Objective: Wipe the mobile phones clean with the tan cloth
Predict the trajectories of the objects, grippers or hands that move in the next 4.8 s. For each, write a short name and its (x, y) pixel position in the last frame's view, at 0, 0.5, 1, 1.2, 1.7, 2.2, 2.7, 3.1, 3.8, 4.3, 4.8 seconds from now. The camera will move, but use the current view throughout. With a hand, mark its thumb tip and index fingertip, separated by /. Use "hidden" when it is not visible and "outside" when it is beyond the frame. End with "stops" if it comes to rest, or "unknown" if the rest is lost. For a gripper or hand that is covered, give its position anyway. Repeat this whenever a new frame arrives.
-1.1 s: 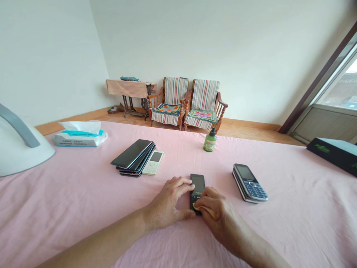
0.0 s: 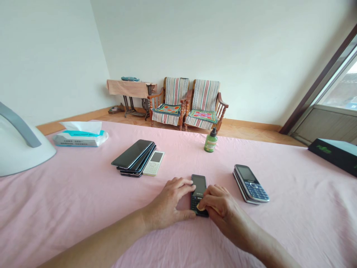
tan cloth: (201, 208) (199, 204) (200, 206) (200, 205) (206, 207) (210, 215) (217, 207) (215, 209) (223, 209) (217, 206) (209, 207)
right hand: (209, 205)/(199, 212) (209, 204)/(198, 212) (208, 206)/(196, 211) (208, 206)/(196, 211) (206, 205)/(195, 209) (208, 212)/(198, 219) (213, 206)/(204, 210) (215, 210)/(205, 216) (221, 208)/(212, 213) (213, 204)/(206, 209) (211, 206)/(202, 212)

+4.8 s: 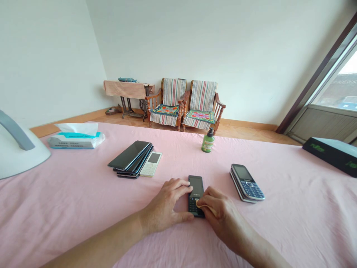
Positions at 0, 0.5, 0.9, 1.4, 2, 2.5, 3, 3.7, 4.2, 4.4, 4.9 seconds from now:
tan cloth: (206, 208) (214, 206) (196, 204) (209, 208) (197, 205) (210, 208) (202, 204) (204, 207) (212, 205) (208, 205) (218, 200)
right hand: (209, 206)/(200, 212) (210, 204)/(201, 209) (204, 206)/(194, 212) (207, 207)/(198, 212) (204, 206)/(195, 212) (209, 206)/(201, 210) (204, 203)/(195, 209) (206, 206)/(197, 211) (208, 204)/(199, 208) (207, 204)/(198, 209) (212, 197)/(205, 200)

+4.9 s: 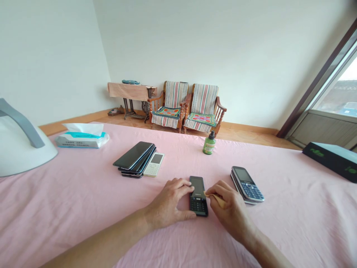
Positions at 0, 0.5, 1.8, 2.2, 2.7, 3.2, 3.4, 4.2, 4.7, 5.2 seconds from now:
black keypad phone: (198, 196) (195, 192) (196, 193) (195, 192) (197, 196) (197, 194) (197, 194) (192, 185) stops
tan cloth: (219, 200) (202, 198) (196, 206) (193, 208) (208, 213) (221, 224) (220, 222) (217, 215) (204, 185) (204, 186)
left hand: (199, 221)/(198, 191) (198, 219)/(197, 191) (196, 221)/(197, 191) (196, 219)/(196, 191) (195, 221)/(197, 191) (196, 219)/(200, 199) (194, 217)/(200, 200) (183, 198)/(188, 198) (184, 199)/(188, 202) (184, 198)/(188, 202)
right hand: (213, 197)/(206, 200) (205, 199)/(195, 203) (205, 206)/(195, 212) (203, 209)/(194, 218) (220, 215)/(210, 221) (209, 205)/(203, 207) (207, 202)/(203, 205) (208, 189)/(206, 192) (205, 184)/(198, 184) (204, 185)/(197, 185)

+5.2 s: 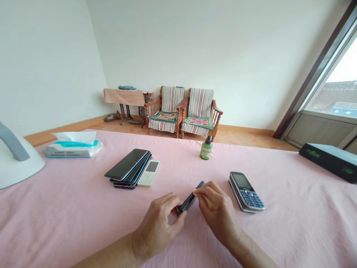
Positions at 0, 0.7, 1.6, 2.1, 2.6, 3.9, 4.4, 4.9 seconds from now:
tan cloth: (202, 197) (211, 207) (208, 192) (202, 199) (185, 205) (211, 216) stops
left hand: (181, 211)/(185, 215) (182, 211)/(186, 214) (182, 211)/(185, 214) (181, 212)/(185, 214) (181, 211)/(182, 216) (178, 209)/(183, 212) (171, 207)/(175, 211) (179, 202)/(183, 204)
right hand: (202, 195)/(194, 195) (207, 185)/(201, 185) (205, 187)/(198, 186) (200, 196)/(193, 197) (191, 212)/(181, 212) (207, 192)/(200, 191) (208, 189)/(204, 190) (207, 189)/(202, 191)

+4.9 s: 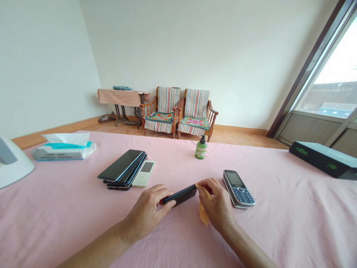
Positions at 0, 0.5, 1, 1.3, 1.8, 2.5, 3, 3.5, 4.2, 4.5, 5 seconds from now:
black keypad phone: (180, 196) (181, 197) (182, 193) (178, 194) (177, 197) (177, 199) (177, 199) (177, 199) (180, 197) (177, 206) (185, 204)
tan cloth: (203, 212) (204, 216) (201, 205) (197, 207) (197, 205) (194, 204) (199, 201) (200, 201) (196, 221) (196, 226) (199, 226)
left hand: (173, 201)/(177, 203) (172, 204)/(175, 205) (176, 202)/(177, 201) (179, 200)/(178, 200) (177, 202)/(176, 205) (177, 203)/(179, 205) (177, 203)/(177, 206) (177, 203)/(177, 206) (177, 201)/(174, 205) (179, 196)/(179, 188) (184, 208)/(182, 186)
right hand: (200, 188)/(196, 190) (203, 194)/(197, 196) (202, 186)/(199, 186) (196, 194)/(193, 192) (194, 198)/(188, 191) (195, 201)/(187, 197) (197, 197)/(190, 195) (197, 197)/(190, 194) (194, 196)/(189, 198) (187, 198)/(186, 203) (190, 194)/(189, 199)

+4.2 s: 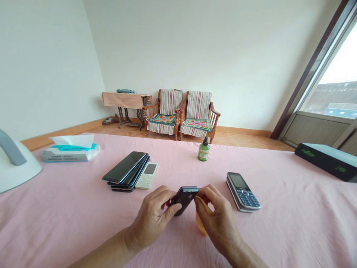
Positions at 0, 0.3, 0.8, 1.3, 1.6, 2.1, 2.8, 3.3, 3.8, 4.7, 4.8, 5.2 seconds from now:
black keypad phone: (184, 199) (181, 208) (188, 206) (188, 204) (188, 205) (187, 207) (188, 202) (188, 201) (187, 204) (186, 204) (188, 201) (188, 200)
tan cloth: (200, 224) (200, 229) (203, 230) (202, 228) (209, 221) (202, 204) (182, 211) (182, 210) (204, 200) (196, 206) (182, 210) (179, 211)
left hand: (181, 203)/(177, 207) (183, 198)/(182, 191) (188, 210)/(185, 188) (189, 228)/(196, 198) (180, 224)/(186, 225) (177, 221)/(181, 226) (178, 217)/(178, 225) (177, 217)/(178, 224) (177, 217)/(181, 223) (178, 218)/(181, 222) (179, 217)/(180, 222) (177, 216)/(177, 223)
right hand: (197, 198)/(192, 201) (190, 200)/(189, 205) (194, 196)/(192, 202) (194, 196)/(193, 201) (200, 192)/(199, 196) (198, 202)/(192, 203) (189, 214)/(179, 216) (189, 214)/(180, 215) (200, 197)/(194, 197) (195, 207)/(186, 207) (191, 212)/(181, 214) (187, 214)/(179, 217)

